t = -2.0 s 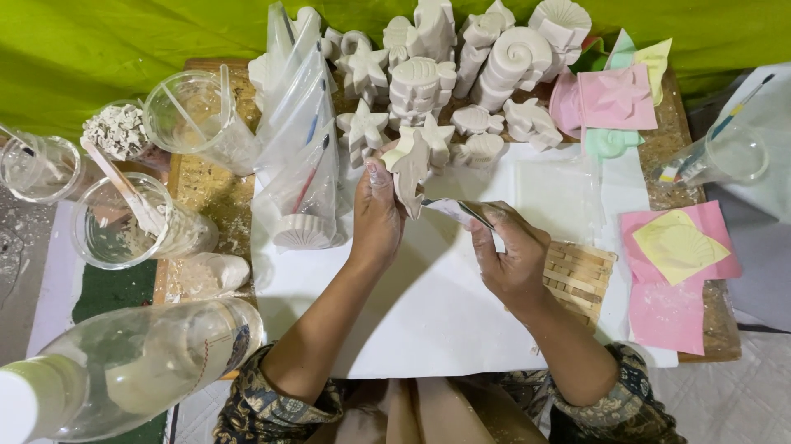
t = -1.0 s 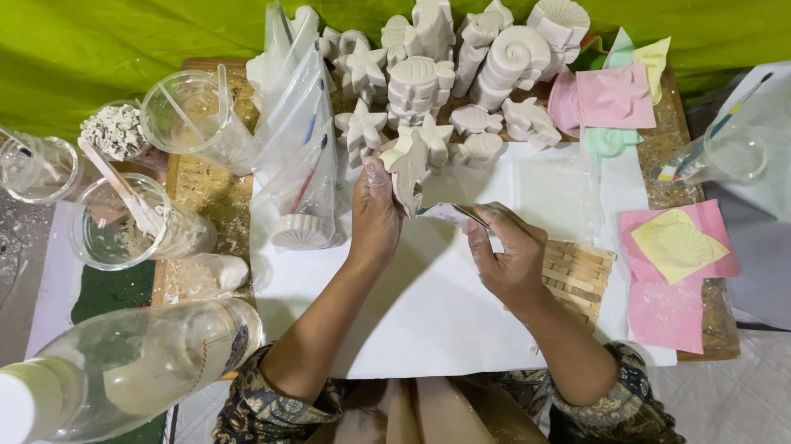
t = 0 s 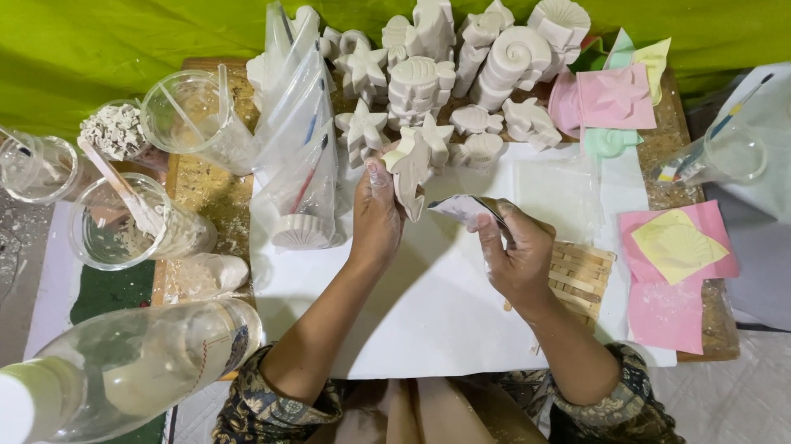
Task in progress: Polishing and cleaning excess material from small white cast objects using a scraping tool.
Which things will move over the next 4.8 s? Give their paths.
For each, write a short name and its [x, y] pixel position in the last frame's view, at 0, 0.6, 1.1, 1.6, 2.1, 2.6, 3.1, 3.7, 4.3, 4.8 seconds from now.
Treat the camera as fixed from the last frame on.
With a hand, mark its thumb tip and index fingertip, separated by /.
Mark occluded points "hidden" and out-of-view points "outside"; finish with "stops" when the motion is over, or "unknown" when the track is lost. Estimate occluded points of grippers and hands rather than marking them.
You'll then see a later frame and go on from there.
white plaster dolphin cast: [410, 174] [417, 174] [417, 176] [418, 177] [419, 179] [418, 179] [424, 182] stops
folded piece of sandpaper: [467, 208] [459, 212] [457, 216] [460, 214] [465, 210] [463, 219] [484, 218] [478, 218] stops
left hand: [373, 165]/[409, 151] [385, 167]/[412, 154] [382, 166]/[411, 150] [382, 166]/[413, 152] [386, 173]/[413, 161] [377, 161]/[413, 148] [386, 167]/[422, 157] [389, 175]/[417, 156] stops
right hand: [485, 216]/[473, 226] [478, 215]/[466, 211] [475, 216]/[462, 212] [479, 213]/[468, 214] [484, 214]/[472, 216] [470, 220]/[460, 232] [477, 223]/[489, 217] [474, 218]/[473, 215] [474, 219]/[470, 209] [472, 215]/[467, 209]

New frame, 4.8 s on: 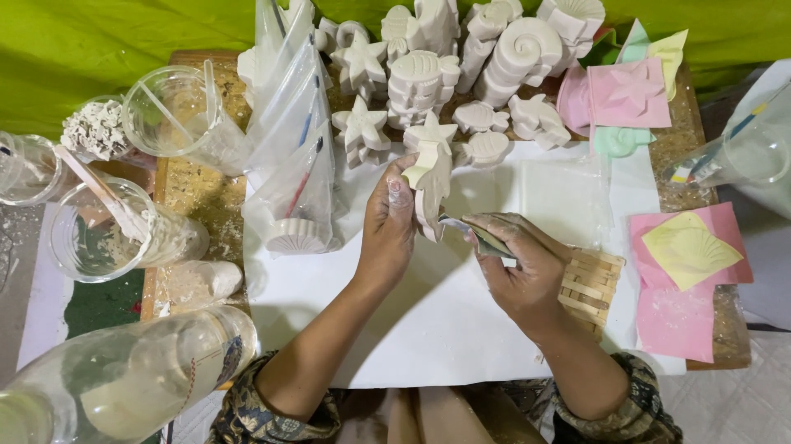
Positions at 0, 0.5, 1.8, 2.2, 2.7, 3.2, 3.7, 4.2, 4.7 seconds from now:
folded piece of sandpaper: [482, 234] [499, 225] [491, 230] [484, 232] [495, 226] [488, 229] [491, 228] [497, 227] [480, 236]
right hand: [474, 227]/[469, 219] [489, 221]/[488, 231] [474, 220]/[487, 254] [472, 228]/[482, 254] [480, 223]/[487, 250] [478, 222]/[492, 256] [487, 222]/[494, 243] [484, 221]/[491, 241] [474, 235]/[476, 241]

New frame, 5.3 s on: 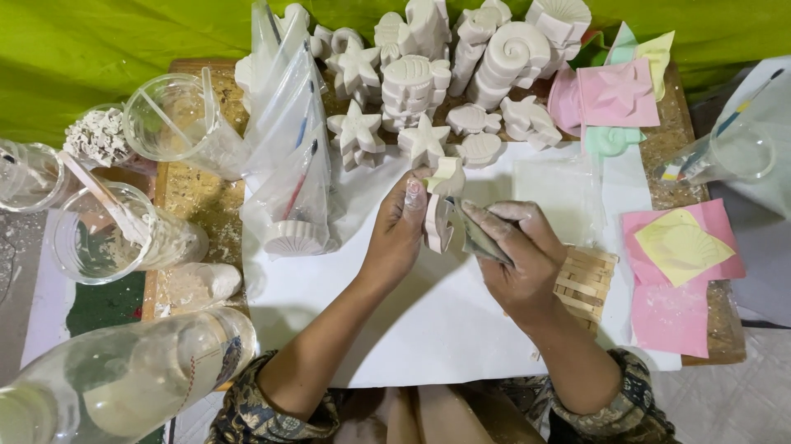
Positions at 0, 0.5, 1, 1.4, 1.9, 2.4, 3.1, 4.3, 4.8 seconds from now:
white plaster dolphin cast: [442, 202] [448, 208] [450, 209] [453, 213] [452, 216] [461, 219] [468, 211] [453, 196] [453, 199]
folded piece of sandpaper: [482, 236] [487, 225] [483, 234] [520, 221] [496, 227] [536, 202] [521, 204] [523, 201] [513, 204]
left hand: [411, 182]/[445, 175] [420, 182]/[453, 177] [422, 185]/[456, 189] [425, 182]/[458, 211] [428, 187]/[461, 220] [433, 192]/[459, 216] [475, 226]/[464, 182] [462, 205]/[446, 177] [469, 210]/[446, 178]
right hand: [470, 223]/[465, 214] [483, 222]/[472, 207] [476, 236]/[477, 237] [509, 213]/[512, 221] [485, 223]/[499, 245] [525, 198]/[529, 207] [513, 201]/[519, 212] [519, 197]/[523, 202] [509, 198]/[505, 194]

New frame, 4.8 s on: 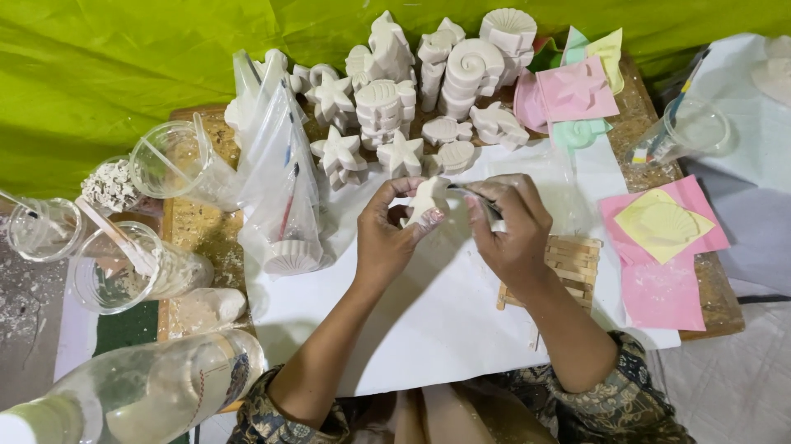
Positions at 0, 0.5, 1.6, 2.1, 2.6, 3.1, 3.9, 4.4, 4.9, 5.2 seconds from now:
white plaster dolphin cast: [428, 201] [418, 199] [434, 212] [442, 214] [444, 214] [433, 210] [429, 201] [433, 196] [427, 177] [423, 178]
folded piece of sandpaper: [478, 197] [498, 182] [477, 208] [480, 189] [476, 192] [495, 188] [476, 198] [513, 170] [509, 183] [480, 163]
left hand: [442, 209]/[420, 183] [435, 211]/[406, 182] [451, 233]/[417, 196] [454, 232]/[422, 197] [451, 234]/[420, 194] [452, 221]/[429, 196] [444, 213]/[414, 183] [433, 202]/[412, 179] [382, 179]/[403, 168] [375, 177]/[399, 162]
right hand: [474, 192]/[470, 189] [496, 180]/[492, 170] [484, 197]/[456, 193] [493, 189]/[464, 172] [456, 207]/[451, 188] [468, 202]/[465, 190] [491, 200]/[459, 178] [510, 186]/[515, 132] [504, 183]/[504, 159] [436, 204]/[442, 150]

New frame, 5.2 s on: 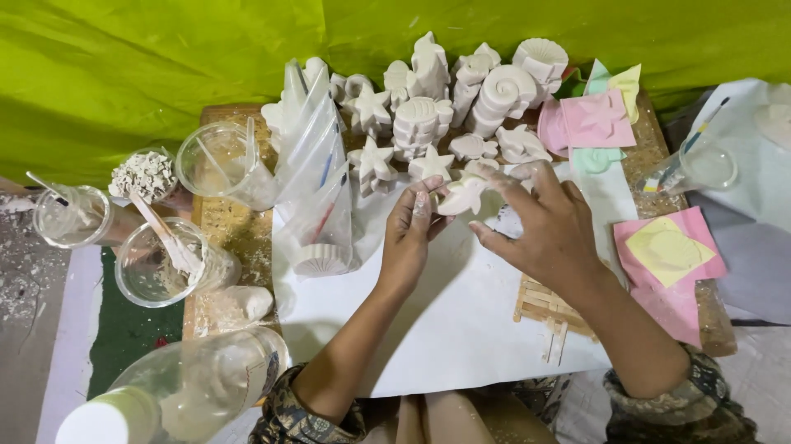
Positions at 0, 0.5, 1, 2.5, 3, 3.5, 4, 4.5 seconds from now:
white plaster dolphin cast: [462, 196] [468, 188] [463, 46] [435, 53] stops
folded piece of sandpaper: [523, 187] [516, 111] [509, 31] [471, 33] outside [527, 56] [503, 71] [538, 101]
white plaster seahorse cast: [472, 68] [472, 68] [472, 68] [472, 68] [472, 68] [472, 68] [476, 69] [498, 83]
left hand: [419, 193]/[439, 179] [427, 200]/[429, 176] [489, 254]/[481, 236] [479, 242]/[480, 231] [479, 240]/[481, 232] [476, 248]/[481, 231] [477, 242]/[479, 229] [455, 208]/[458, 194]
right hand: [476, 222]/[488, 173] [478, 204]/[492, 170] [474, 61]/[456, 16] [460, 57]/[423, 23] outside [493, 74]/[507, 32] [465, 89]/[495, 43] [497, 109]/[509, 49]

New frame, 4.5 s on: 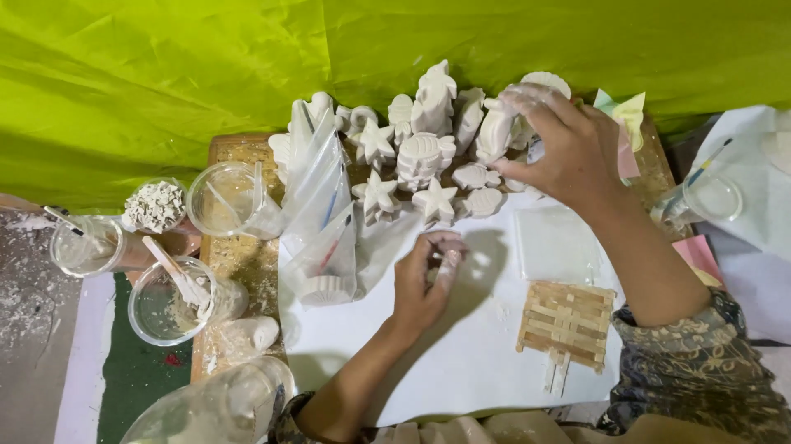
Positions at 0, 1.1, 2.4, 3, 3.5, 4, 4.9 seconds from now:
folded piece of sandpaper: [535, 148] [551, 243] [501, 293] [519, 144] [488, 111] [485, 113] [484, 118]
white plaster seahorse cast: [496, 130] [450, 240] [471, 257] [488, 132] [467, 104] stops
left hand: [453, 254]/[456, 238] [465, 266]/[446, 216] [454, 262]/[462, 241] [445, 251]/[449, 233] [437, 249]/[440, 234] stops
right hand: [495, 153]/[506, 99] [549, 247]/[537, 237] [469, 296]/[481, 232] [482, 168]/[502, 94] [465, 136]/[478, 72] [468, 138]/[480, 76] [461, 140]/[492, 90]

